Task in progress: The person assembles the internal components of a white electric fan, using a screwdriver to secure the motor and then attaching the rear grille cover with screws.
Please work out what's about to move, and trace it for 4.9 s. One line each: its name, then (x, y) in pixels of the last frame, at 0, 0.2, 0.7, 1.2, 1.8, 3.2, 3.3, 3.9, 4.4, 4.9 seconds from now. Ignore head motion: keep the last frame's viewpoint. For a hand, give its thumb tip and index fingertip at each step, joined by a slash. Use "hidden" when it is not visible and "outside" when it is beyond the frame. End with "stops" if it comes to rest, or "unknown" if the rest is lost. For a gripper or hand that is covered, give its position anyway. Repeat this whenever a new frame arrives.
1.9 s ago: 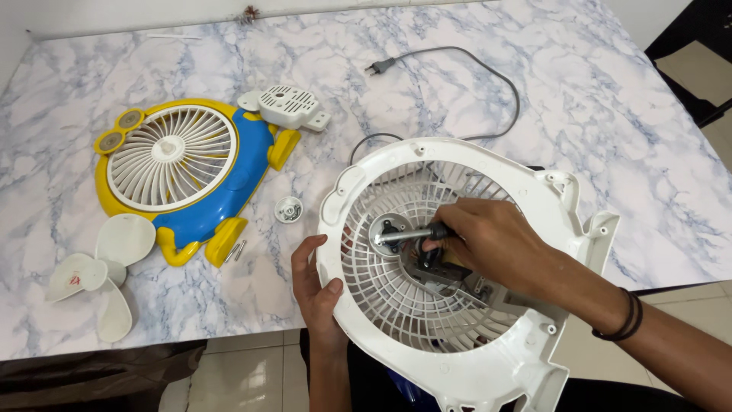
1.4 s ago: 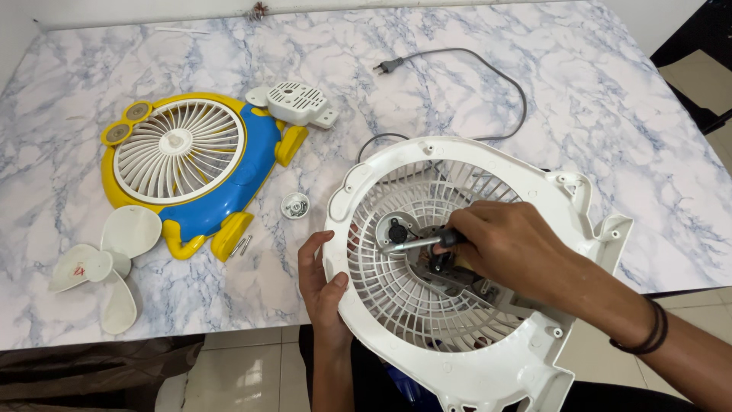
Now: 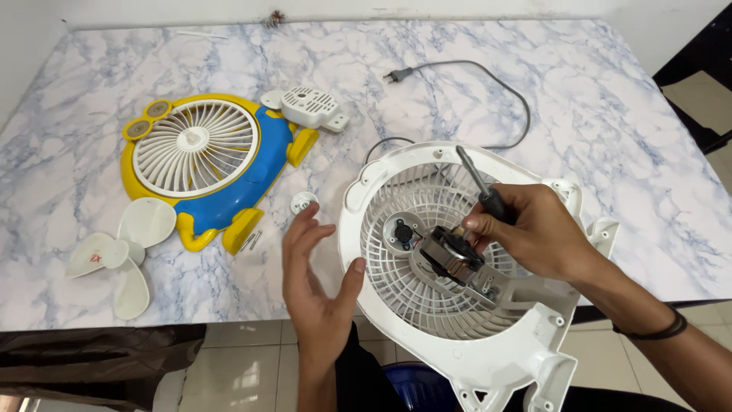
black-handled screwdriver: (486, 193) (510, 174) (536, 163) (531, 161) (498, 176) (438, 175) (438, 178) (434, 184) (434, 186) (445, 179)
fan motor with yellow coil: (451, 255) (462, 243) (495, 234) (487, 232) (456, 234) (451, 247) (451, 252) (453, 254) (459, 259) (471, 252)
left hand: (361, 263)/(334, 229) (411, 272)/(415, 238) (454, 242)/(493, 196) (478, 289)/(493, 186) (462, 270)/(460, 214) (441, 281)/(450, 233) (437, 285)/(450, 239) (438, 282)/(451, 240) (434, 278)/(449, 242) (445, 272)/(465, 239)
right hand: (470, 222)/(469, 225) (485, 204)/(484, 209) (509, 179)/(504, 194) (504, 174)/(498, 196) (473, 234)/(476, 199) (455, 231)/(456, 177) (452, 229)/(457, 180) (458, 241)/(451, 187) (461, 235)/(448, 190) (457, 216)/(460, 192)

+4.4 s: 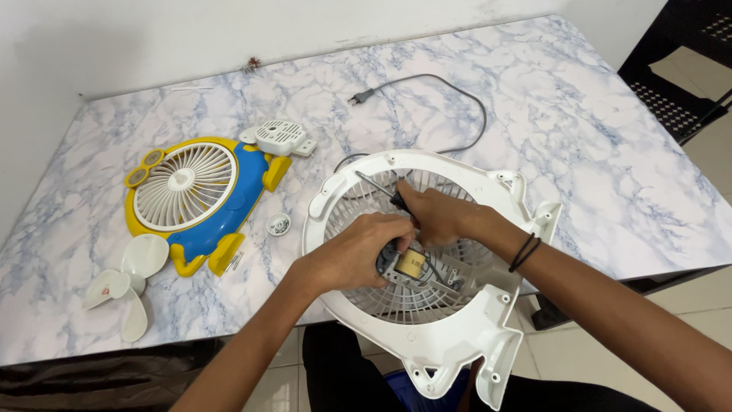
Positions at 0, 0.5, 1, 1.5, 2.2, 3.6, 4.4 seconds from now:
black-handled screwdriver: (392, 197) (402, 190) (408, 172) (431, 160) (429, 179) (400, 228) (404, 235)
fan motor with yellow coil: (403, 263) (415, 255) (422, 256) (423, 263) (410, 264) (404, 264) (404, 261)
left hand: (387, 283)/(393, 249) (398, 277)/(409, 244) (404, 283)/(410, 246) (405, 276)/(419, 234) (370, 230)/(392, 209) (333, 249)/(321, 202) (339, 260)/(337, 210)
right hand: (423, 240)/(406, 199) (417, 223)/(419, 199) (415, 200)/(428, 182) (425, 182)/(435, 172) (418, 237)/(424, 199) (405, 247)/(408, 228) (412, 250)/(410, 234)

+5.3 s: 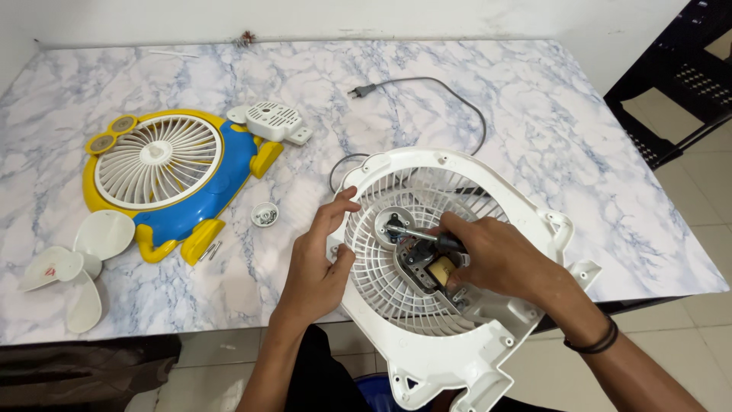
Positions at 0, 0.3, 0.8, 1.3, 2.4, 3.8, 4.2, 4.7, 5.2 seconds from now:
white fan housing with grille: (439, 256) (440, 252) (443, 248) (444, 244) (422, 268) (412, 265) (413, 267) (410, 263) (409, 254)
black-handled screwdriver: (435, 239) (435, 240) (430, 247) (481, 203) (501, 159) (407, 289) (408, 292) (404, 286) (434, 240)
fan motor with yellow coil: (431, 265) (433, 267) (434, 273) (426, 262) (426, 262) (391, 275) (393, 277) (396, 277) (402, 269)
left hand: (345, 248)/(356, 206) (349, 241)/(360, 203) (357, 224)/(358, 203) (356, 239)/(318, 203) (329, 272)/(302, 211) (317, 268)/(295, 205) (317, 262)/(302, 203) (315, 237)/(299, 208) (215, 283)/(202, 276)
right hand: (450, 285)/(435, 233) (452, 284)/(429, 231) (453, 287)/(443, 243) (476, 221)/(480, 203) (471, 170)/(473, 172) (413, 301)/(393, 262) (411, 304)/(392, 261) (412, 307)/(388, 258) (428, 254)/(417, 222)

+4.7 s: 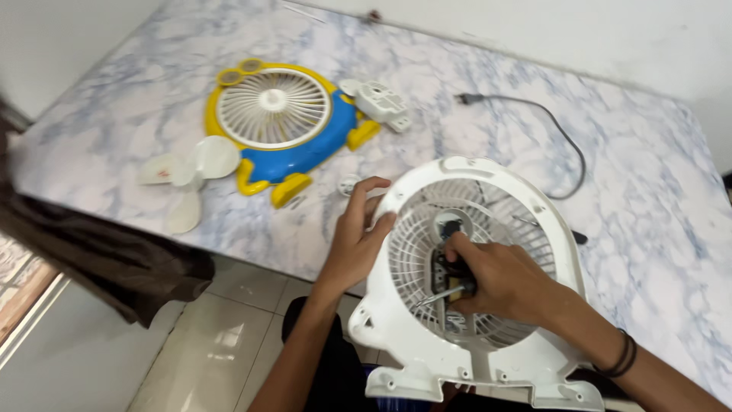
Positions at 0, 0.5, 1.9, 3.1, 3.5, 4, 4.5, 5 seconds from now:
black-handled screwdriver: (460, 288) (506, 257) (544, 228) (519, 235) (476, 259) (467, 259) (465, 255) (466, 262)
left hand: (395, 215)/(389, 184) (292, 225)/(284, 215) (354, 201)/(340, 175) (361, 198)/(358, 184) (365, 200)/(360, 186) stops
right hand: (461, 311)/(452, 258) (495, 267)/(495, 234) (537, 239)/(545, 215) (506, 246)/(509, 223) (486, 268)/(468, 243) (474, 256)/(480, 251) (461, 251)/(484, 253) (477, 259)/(462, 240)

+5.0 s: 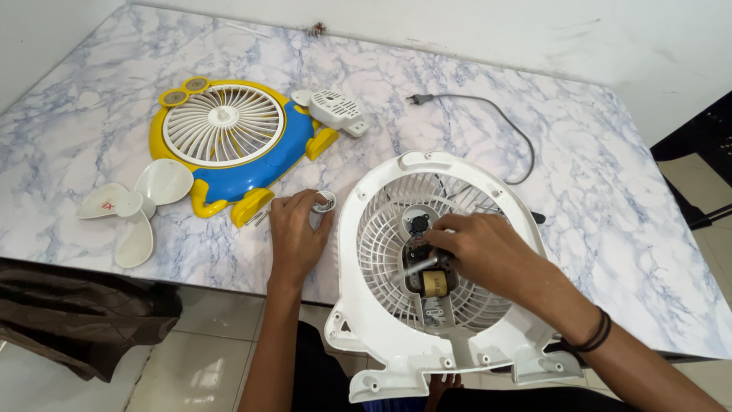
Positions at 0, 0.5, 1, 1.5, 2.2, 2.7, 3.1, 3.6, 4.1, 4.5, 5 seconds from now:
black-handled screwdriver: (435, 261) (428, 253) (429, 262) (427, 256) (431, 263) (430, 256) (430, 262) (429, 253) (433, 250) (438, 259) (443, 247)
left hand: (330, 215)/(324, 202) (331, 216)/(325, 202) (331, 215)/(325, 201) (335, 216)/(329, 203) (335, 216)/(330, 200) (344, 215)/(328, 193) (343, 214)/(326, 191) (336, 212)/(328, 192) (337, 211)/(329, 190) (337, 213)/(324, 192) (324, 207)/(306, 177)
right hand: (444, 257)/(428, 240) (421, 249)/(452, 251) (446, 249)/(426, 239) (434, 250)/(449, 248) (449, 255)/(435, 244) (443, 248)/(443, 244) (445, 251)/(449, 243) (441, 244)/(454, 241) (439, 250)/(457, 247) (448, 258)/(436, 231) (443, 251)/(454, 245)

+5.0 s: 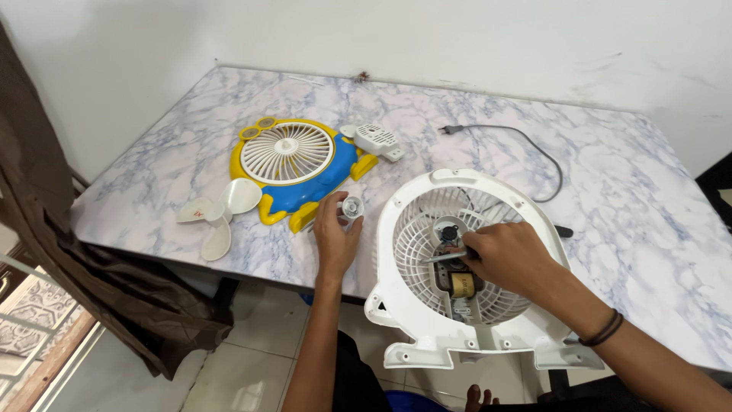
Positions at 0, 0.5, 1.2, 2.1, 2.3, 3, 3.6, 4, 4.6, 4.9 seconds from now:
black-handled screwdriver: (465, 253) (466, 252) (515, 242) (529, 229) (528, 236) (528, 257) (506, 218) (509, 219) (500, 240) (496, 246)
left hand: (360, 219)/(346, 193) (357, 222)/(351, 193) (355, 221)/(348, 198) (367, 230)/(373, 226) (369, 229)/(372, 225) (367, 229)/(374, 223) (345, 220)/(345, 211) (345, 224)/(345, 216) (368, 178)/(362, 159) (382, 152)/(357, 122)
right hand: (466, 257)/(475, 251) (465, 258)/(474, 249) (504, 248)/(513, 223) (524, 236)/(531, 208) (524, 242)/(527, 215) (525, 261)/(514, 235) (505, 228)/(502, 215) (495, 227)/(493, 212) (492, 251)/(494, 239) (495, 261)/(500, 250)

